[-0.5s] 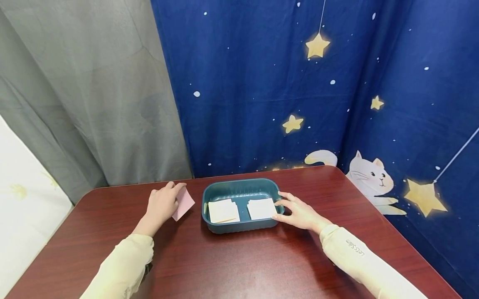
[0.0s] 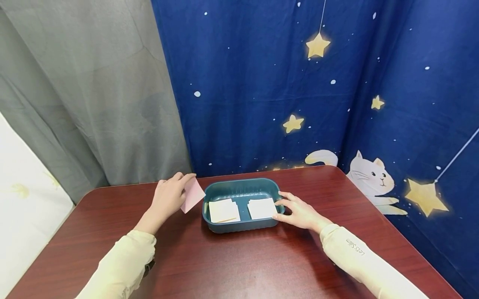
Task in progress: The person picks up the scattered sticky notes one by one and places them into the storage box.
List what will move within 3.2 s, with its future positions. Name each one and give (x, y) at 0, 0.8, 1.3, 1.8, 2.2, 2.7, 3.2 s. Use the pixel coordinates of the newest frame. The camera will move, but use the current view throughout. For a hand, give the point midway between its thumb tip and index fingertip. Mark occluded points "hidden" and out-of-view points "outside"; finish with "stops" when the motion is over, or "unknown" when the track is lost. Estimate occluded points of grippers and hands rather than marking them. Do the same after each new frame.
pink sticky note: (193, 194) (216, 189) (224, 193) (223, 198) (225, 202) (226, 207) (227, 209)
left hand: (184, 181) (209, 175) (218, 180) (219, 185) (221, 189) (223, 195) (221, 198)

